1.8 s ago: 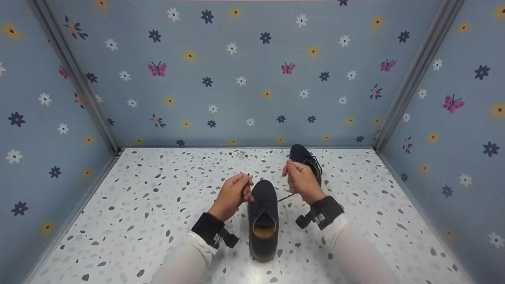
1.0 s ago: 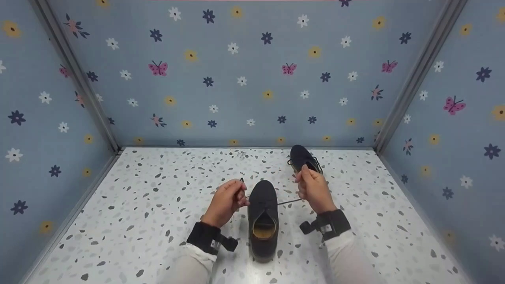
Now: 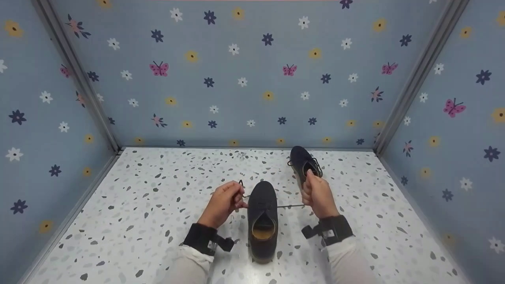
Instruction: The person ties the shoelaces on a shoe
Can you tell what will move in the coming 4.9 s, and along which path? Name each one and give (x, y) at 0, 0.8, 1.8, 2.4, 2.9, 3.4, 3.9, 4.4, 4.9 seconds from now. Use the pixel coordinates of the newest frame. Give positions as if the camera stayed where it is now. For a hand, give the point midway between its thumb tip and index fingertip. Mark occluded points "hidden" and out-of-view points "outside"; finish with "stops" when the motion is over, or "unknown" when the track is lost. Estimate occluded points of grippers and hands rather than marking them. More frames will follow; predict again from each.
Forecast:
left hand: (236, 185) (235, 187) (234, 186) (234, 185) (235, 186) (237, 189) (236, 194) (231, 194) (232, 194)
right hand: (306, 176) (310, 175) (311, 175) (300, 178) (293, 179) (290, 182) (290, 187) (288, 187) (283, 176)

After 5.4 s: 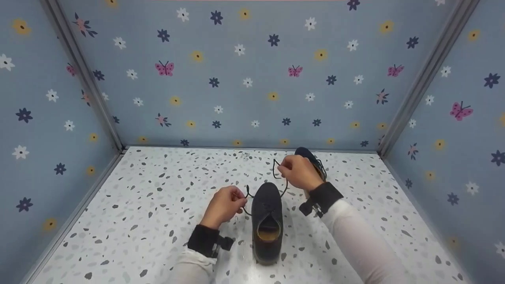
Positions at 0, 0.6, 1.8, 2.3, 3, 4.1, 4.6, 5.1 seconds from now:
black shoelace: (267, 208) (267, 207) (266, 207) (252, 208) (251, 208) (258, 202) stops
left hand: (239, 196) (242, 199) (241, 199) (241, 199) (242, 200) (227, 182) (237, 184) (235, 183)
right hand: (274, 167) (256, 165) (265, 185) (251, 209) (254, 213) (260, 204) (260, 201) (263, 198)

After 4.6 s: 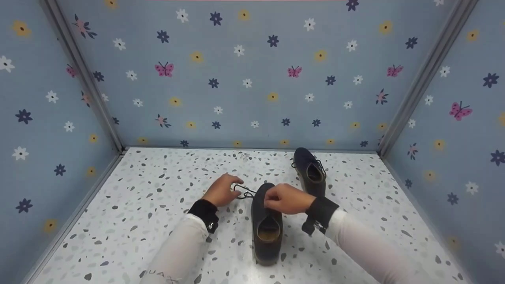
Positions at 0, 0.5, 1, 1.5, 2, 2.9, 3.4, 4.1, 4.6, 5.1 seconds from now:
black shoelace: (259, 202) (259, 200) (262, 199) (262, 201) (263, 203) (266, 207) stops
left hand: (236, 185) (235, 184) (232, 183) (234, 195) (238, 206) (251, 211) (258, 210) (262, 211) (253, 201) (256, 192)
right hand: (260, 202) (263, 199) (266, 193) (270, 187) stops

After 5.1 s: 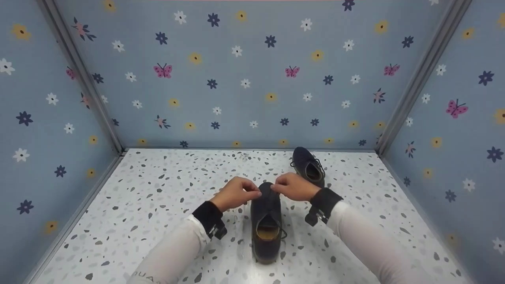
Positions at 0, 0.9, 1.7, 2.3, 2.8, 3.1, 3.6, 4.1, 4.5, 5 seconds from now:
left hand: (255, 191) (263, 198) (259, 197) (254, 198) stops
right hand: (271, 187) (269, 184) (274, 191) (268, 212) (271, 209) (272, 207) (273, 204) (269, 200) (262, 202) (265, 201)

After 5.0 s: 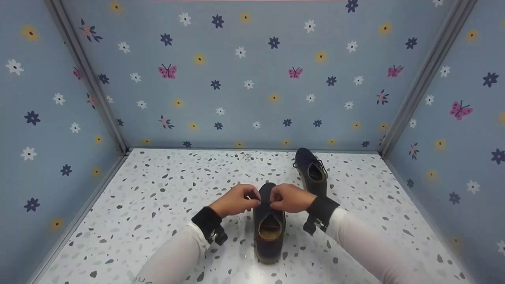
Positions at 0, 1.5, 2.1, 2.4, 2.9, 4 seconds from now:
left hand: (254, 198) (252, 204) (253, 210) (255, 212) (258, 215) (258, 215)

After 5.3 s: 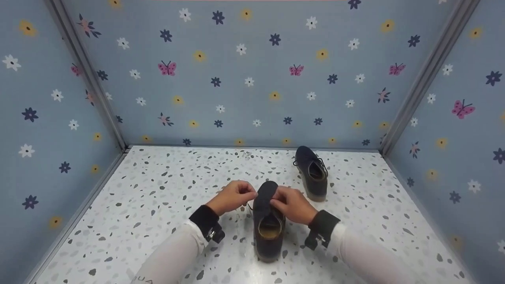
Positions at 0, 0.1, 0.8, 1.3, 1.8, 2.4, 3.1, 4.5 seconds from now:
left hand: (250, 192) (253, 194) (259, 197) (260, 199) (259, 200) (259, 200) (257, 200) (247, 198)
right hand: (267, 198) (268, 199) (267, 199) (267, 199) (272, 201) (263, 217) (272, 210) (285, 197)

